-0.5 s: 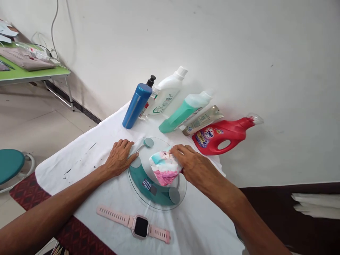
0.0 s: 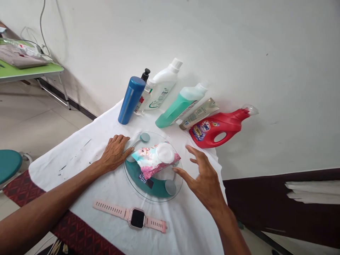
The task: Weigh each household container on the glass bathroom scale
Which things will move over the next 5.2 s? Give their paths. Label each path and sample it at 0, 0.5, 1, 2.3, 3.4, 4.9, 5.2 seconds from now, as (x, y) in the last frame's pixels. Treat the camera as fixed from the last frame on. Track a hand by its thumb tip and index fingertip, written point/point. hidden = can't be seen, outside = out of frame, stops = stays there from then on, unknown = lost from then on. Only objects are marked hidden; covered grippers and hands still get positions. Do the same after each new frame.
pink and white wipes pack: (156, 159) (156, 159) (156, 159) (194, 136) (200, 146) stops
green translucent detergent jug: (180, 107) (180, 107) (180, 107) (180, 107) hidden (189, 141) (190, 139)
right hand: (175, 166)/(186, 147) (197, 177)/(193, 188) (191, 172)/(199, 167) (189, 134)/(207, 134) unknown

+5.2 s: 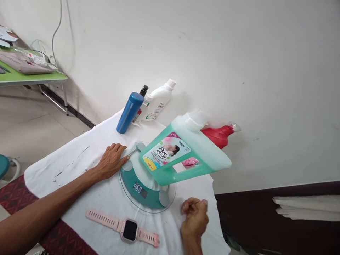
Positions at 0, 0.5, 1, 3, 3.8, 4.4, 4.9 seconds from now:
blue shampoo bottle: (129, 113) (129, 113) (129, 113) (129, 113) (132, 117) (168, 144) (179, 162)
right hand: (204, 196)/(189, 200) (186, 192)/(184, 208) (201, 186)/(196, 177) (210, 147)/(227, 149) (128, 109)/(140, 106) (168, 138)/(178, 133) (172, 162)/(193, 160)

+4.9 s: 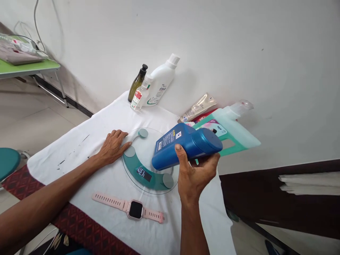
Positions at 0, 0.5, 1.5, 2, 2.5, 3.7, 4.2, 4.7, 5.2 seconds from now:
blue shampoo bottle: (183, 146) (186, 147) (184, 146) (185, 111) (186, 113) (188, 109) stops
small clear bottle with red label: (141, 94) (141, 94) (141, 94) (141, 94) (141, 94) (170, 114) (175, 146) (174, 143) (174, 143)
right hand: (176, 145)/(199, 142) (188, 177)/(183, 187) (175, 138)/(203, 135) (185, 101)/(203, 99) (187, 101)/(202, 101) (156, 115)/(168, 115) (158, 147)/(171, 144) (202, 173)/(193, 175) (196, 175)/(190, 180)

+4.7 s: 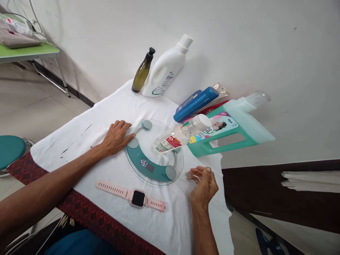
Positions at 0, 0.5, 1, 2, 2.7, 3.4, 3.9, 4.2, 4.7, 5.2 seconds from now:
small clear bottle with red label: (181, 135) (181, 135) (181, 135) (186, 108) (178, 90) stops
white detergent jug with green label: (166, 69) (166, 69) (166, 69) (166, 69) (166, 69) (167, 77) (201, 66) (198, 125) (200, 133) (200, 133)
right hand: (207, 165)/(197, 167) (200, 167)/(193, 172) (169, 145)/(187, 134) (180, 109)/(194, 106) (155, 80)/(164, 78) (171, 65)/(170, 79) (229, 57)/(212, 82) (244, 122)/(223, 142) (262, 174)/(223, 166) outside/(135, 248)

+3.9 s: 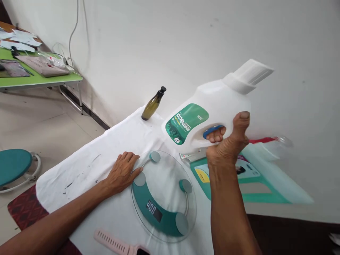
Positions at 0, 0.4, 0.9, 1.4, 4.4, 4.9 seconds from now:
white detergent jug with green label: (212, 113) (212, 172) (282, 219) stops
olive pump bottle: (152, 105) (152, 105) (152, 105) (152, 105) (155, 100) (144, 98)
left hand: (142, 168)/(140, 161) (142, 168)/(139, 161) (140, 166)/(139, 159) (141, 169)/(138, 162) (186, 115)/(176, 100) (162, 106)/(157, 96)
right hand: (243, 115)/(227, 133) (274, 197)/(249, 210) outside/(251, 242) outside unknown

